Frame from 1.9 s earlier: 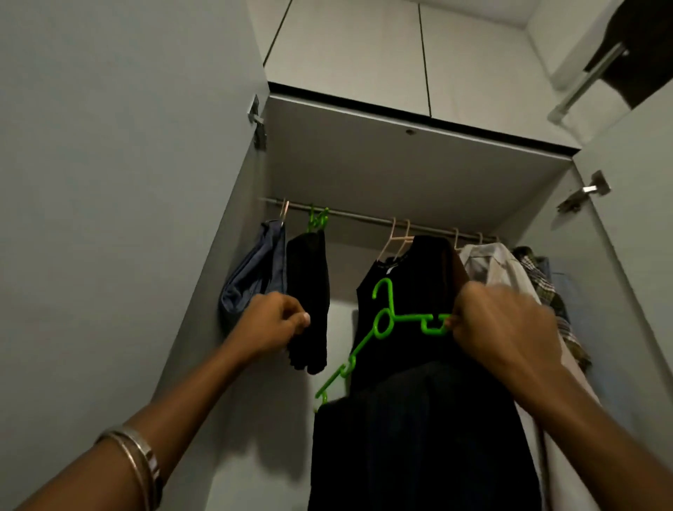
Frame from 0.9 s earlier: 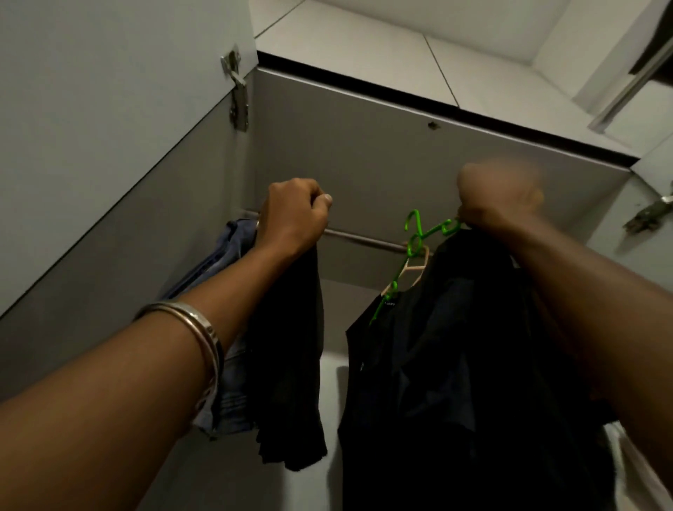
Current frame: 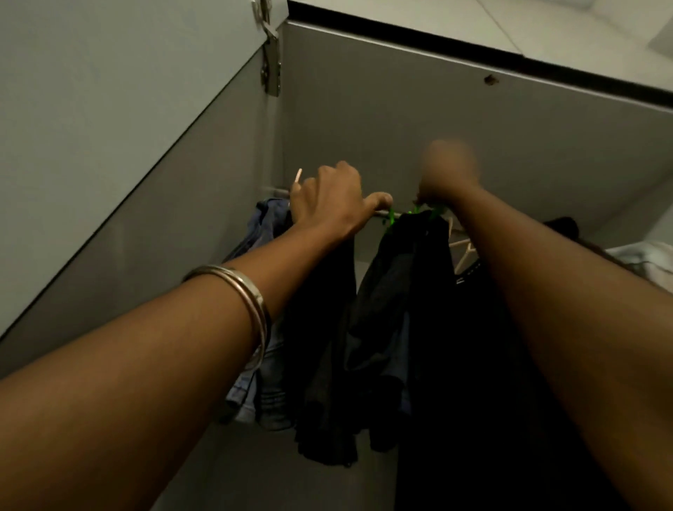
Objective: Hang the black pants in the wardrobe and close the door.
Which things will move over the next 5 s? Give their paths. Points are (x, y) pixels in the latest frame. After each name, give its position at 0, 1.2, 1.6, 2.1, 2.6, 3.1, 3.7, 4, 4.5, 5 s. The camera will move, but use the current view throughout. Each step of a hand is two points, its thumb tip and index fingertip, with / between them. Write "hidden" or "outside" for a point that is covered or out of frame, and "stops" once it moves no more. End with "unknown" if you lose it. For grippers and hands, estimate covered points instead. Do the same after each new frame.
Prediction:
folded black pants: (397, 321) outside outside outside outside outside hidden hidden hidden hidden
green plastic hanger: (405, 215) (481, 187) (481, 187) hidden hidden hidden hidden hidden hidden hidden
left hand: (391, 187)/(347, 185) (417, 262)/(405, 252) outside unknown
right hand: (419, 191)/(432, 174) (523, 294)/(523, 247) unknown

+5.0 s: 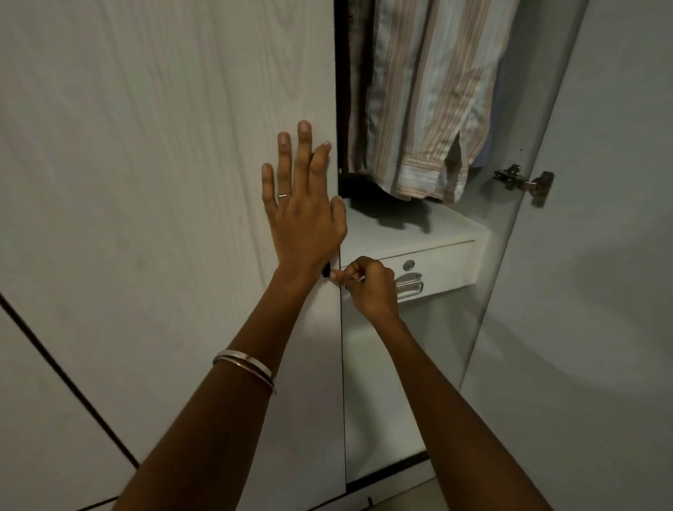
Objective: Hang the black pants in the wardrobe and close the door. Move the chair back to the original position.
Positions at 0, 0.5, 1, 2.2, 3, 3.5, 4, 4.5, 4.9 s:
light wood wardrobe door: (584, 284) (584, 284) (584, 284) (492, 218) (459, 196) (410, 394) stops
left hand: (337, 196)/(320, 143) (529, 224)/(550, 223) outside (474, 226)/(416, 144) (364, 185)/(299, 127) (341, 253)/(305, 201) outside unknown
right hand: (338, 277)/(344, 278) (574, 321)/(580, 328) outside (457, 287)/(442, 303) (355, 245)/(364, 247) (372, 259)/(385, 250) outside/(164, 500) unknown

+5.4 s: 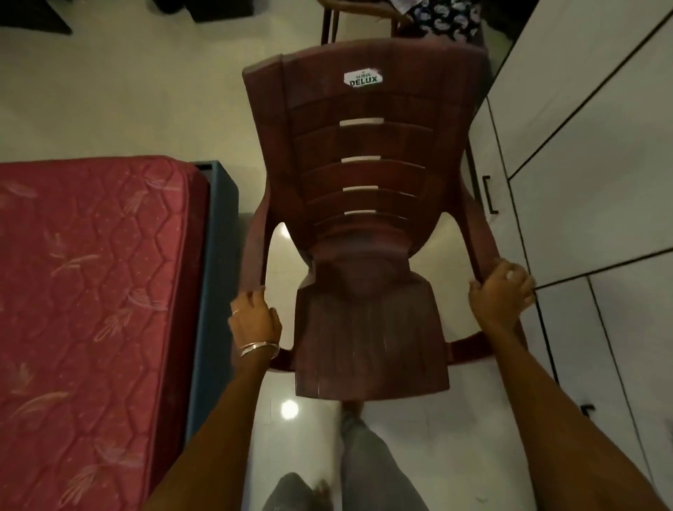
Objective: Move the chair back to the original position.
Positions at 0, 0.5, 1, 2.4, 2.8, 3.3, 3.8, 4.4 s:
maroon plastic chair: (360, 248) (358, 251) (380, 283) outside outside outside outside outside
left hand: (270, 313)/(260, 293) (263, 304)/(245, 263) (261, 306)/(256, 257) outside outside outside outside outside
right hand: (474, 285)/(499, 269) (467, 281)/(498, 264) (494, 371)/(534, 368) outside outside outside outside outside

